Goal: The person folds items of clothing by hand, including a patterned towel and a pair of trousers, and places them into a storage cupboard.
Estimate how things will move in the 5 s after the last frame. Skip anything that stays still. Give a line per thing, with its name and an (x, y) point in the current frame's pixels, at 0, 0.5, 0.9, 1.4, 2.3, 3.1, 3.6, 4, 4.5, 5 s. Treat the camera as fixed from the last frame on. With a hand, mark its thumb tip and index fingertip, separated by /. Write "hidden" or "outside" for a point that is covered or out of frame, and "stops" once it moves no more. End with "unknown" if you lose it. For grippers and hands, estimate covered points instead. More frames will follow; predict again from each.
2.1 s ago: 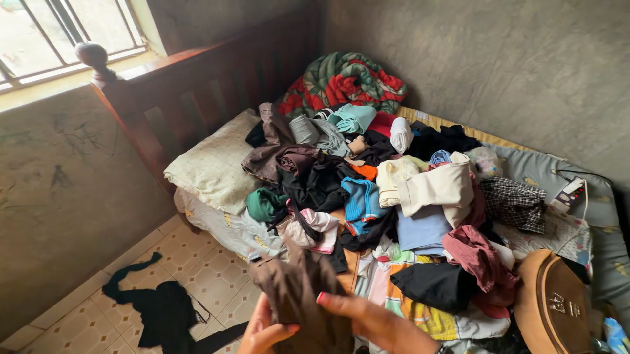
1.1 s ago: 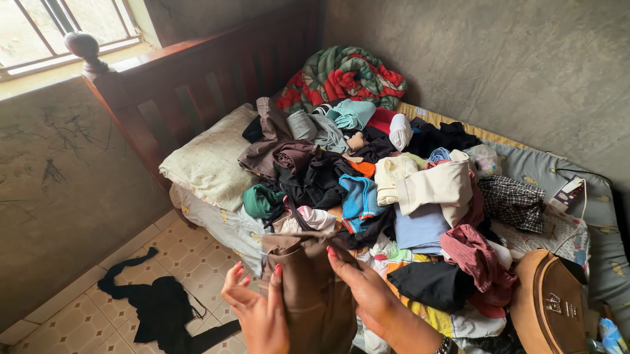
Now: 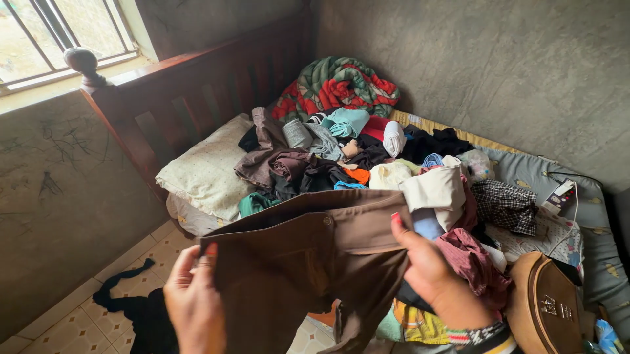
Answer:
brown trousers: (305, 270) (304, 250) (308, 279) (320, 268) (320, 256) (328, 273) (320, 286) (330, 296) (335, 288) (303, 281)
left hand: (209, 251)/(209, 244) (318, 259)/(302, 248) (289, 256)/(291, 237) (269, 250)/(277, 231) (248, 231)/(252, 215) (288, 275)/(292, 268) (265, 260)/(248, 255) (298, 294)/(291, 267) (293, 259)/(286, 248) (251, 232)/(257, 232)
right hand: (397, 222)/(381, 218) (328, 277)/(299, 281) (353, 235)/(349, 219) (366, 228)/(357, 215) (375, 232)/(370, 211) (372, 245)/(363, 227) (366, 257)/(366, 233) (355, 275)/(352, 244) (384, 281)/(365, 227) (351, 283)/(343, 268)

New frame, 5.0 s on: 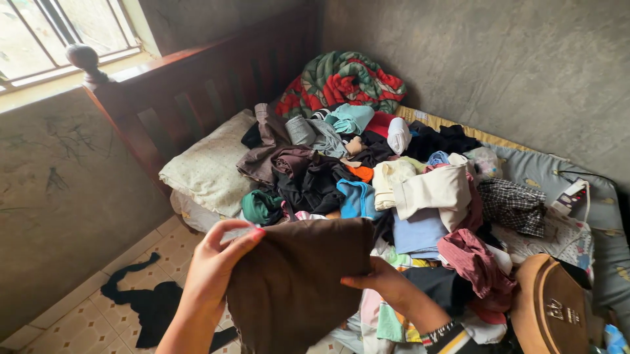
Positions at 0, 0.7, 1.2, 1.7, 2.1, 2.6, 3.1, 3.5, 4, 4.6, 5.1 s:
brown trousers: (298, 280) (320, 290) (321, 282) (343, 274) (326, 280) (320, 289) (318, 290) (327, 303) (336, 293) (321, 283) (316, 241)
left hand: (246, 230)/(252, 230) (266, 268)/(276, 275) (258, 264)/(269, 273) (293, 280)/(288, 261) (281, 252)/(273, 249) (272, 243)/(272, 247) (255, 237)/(263, 242) (273, 288)/(276, 292) (304, 308)/(297, 275) (269, 268)/(269, 259) (267, 208)/(266, 208)
right hand: (348, 282)/(341, 267) (364, 238)/(365, 230) (364, 235)/(371, 206) (370, 223)/(366, 209) (373, 258)/(369, 218) (381, 261)/(382, 246) (378, 287)/(363, 269) (371, 265)/(365, 266) (385, 249)/(377, 237) (368, 261)/(359, 231) (374, 205)/(361, 182)

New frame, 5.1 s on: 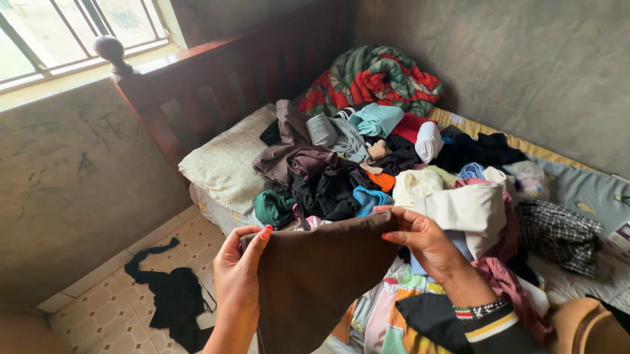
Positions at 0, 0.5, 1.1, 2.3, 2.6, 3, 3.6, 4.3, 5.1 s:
brown trousers: (317, 275) (319, 251) (315, 250) (323, 292) (335, 294) (326, 311) (353, 317) (336, 306) (369, 290)
left hand: (265, 235)/(265, 234) (265, 213)/(271, 214) (265, 247)/(277, 243) (270, 293)/(271, 259) (272, 287)/(264, 273) (249, 269)/(262, 275) (288, 280)/(291, 280) (278, 269)/(278, 274) (289, 269)/(283, 250)
right hand: (388, 239)/(377, 209) (370, 252)/(357, 232) (363, 215)/(353, 215) (376, 299)/(367, 240) (386, 282)/(388, 256) (380, 277)/(376, 261) (408, 282)/(398, 280) (392, 275)/(404, 233) (432, 242)/(417, 229)

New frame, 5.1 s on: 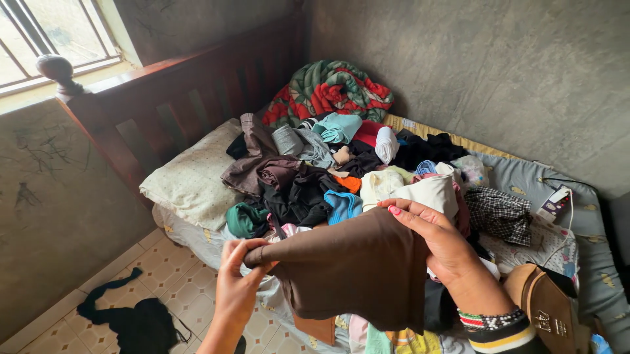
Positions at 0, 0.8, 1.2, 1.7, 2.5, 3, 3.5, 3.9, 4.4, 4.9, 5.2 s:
brown trousers: (349, 265) (343, 271) (332, 268) (330, 271) (326, 276) (332, 280) (354, 272) (361, 277) (314, 280) (327, 276) (326, 270)
left hand: (275, 260)/(268, 243) (268, 224)/(279, 219) (260, 209)/(274, 208) (237, 210)/(257, 220) (265, 267)/(272, 254) (260, 277)/(285, 276) (291, 269)/(310, 268) (319, 275)/(323, 259) (305, 269)/(302, 248) (284, 283)/(297, 276) (257, 272)/(274, 268)
right hand: (397, 214)/(384, 206) (419, 230)/(398, 205) (399, 261)/(376, 254) (393, 255)/(379, 259) (388, 257)/(372, 249) (391, 258)/(375, 230) (423, 260)/(411, 227) (421, 272)/(404, 248) (383, 284)/(351, 311) (409, 248)/(377, 254) (433, 221)/(380, 231)

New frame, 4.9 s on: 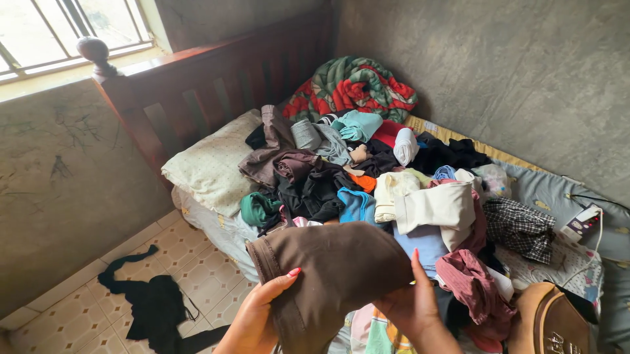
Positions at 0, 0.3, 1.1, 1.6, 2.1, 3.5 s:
brown trousers: (330, 273) (330, 267) (310, 260) (325, 247) (317, 267) (202, 283)
left hand: (287, 276)/(301, 270) (262, 262)/(278, 260) (236, 244)/(257, 243) (273, 296)/(322, 321) (252, 260)/(257, 255) (107, 305)/(129, 286)
right hand: (416, 253)/(383, 256) (443, 228)/(387, 233) (365, 244)/(354, 234) (361, 233)/(349, 215) (366, 251)/(360, 235) (252, 219)/(249, 224)

